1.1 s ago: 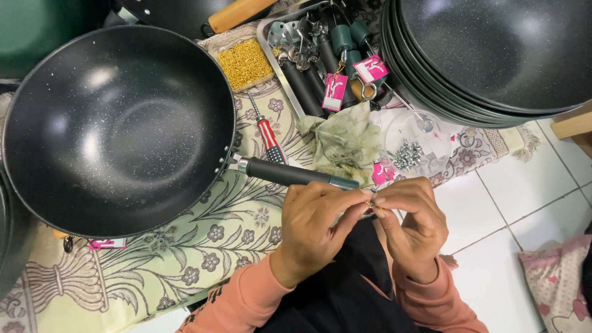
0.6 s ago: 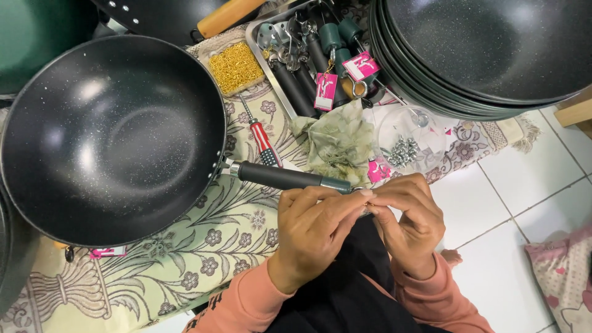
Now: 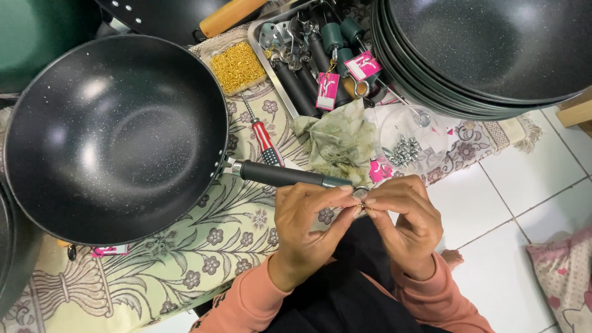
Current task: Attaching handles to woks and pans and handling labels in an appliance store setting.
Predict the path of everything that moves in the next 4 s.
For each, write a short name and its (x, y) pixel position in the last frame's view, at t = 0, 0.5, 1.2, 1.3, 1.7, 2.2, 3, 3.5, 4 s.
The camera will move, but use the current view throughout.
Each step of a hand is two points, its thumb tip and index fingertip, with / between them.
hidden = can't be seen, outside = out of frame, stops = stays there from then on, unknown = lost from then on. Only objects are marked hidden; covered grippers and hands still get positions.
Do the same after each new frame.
left hand: (355, 205)/(348, 188) (356, 206)/(348, 192) (354, 206)/(341, 192) (354, 206)/(342, 193) (354, 206)/(339, 189) (352, 201)/(347, 182) (349, 194)/(358, 177) stops
right hand: (362, 209)/(370, 206) (359, 203)/(374, 199) (355, 207)/(356, 200) (357, 206)/(357, 202) (360, 204)/(362, 199) (361, 202)/(367, 197) (359, 200)/(367, 198) (359, 199)/(368, 195) (355, 197)/(365, 198)

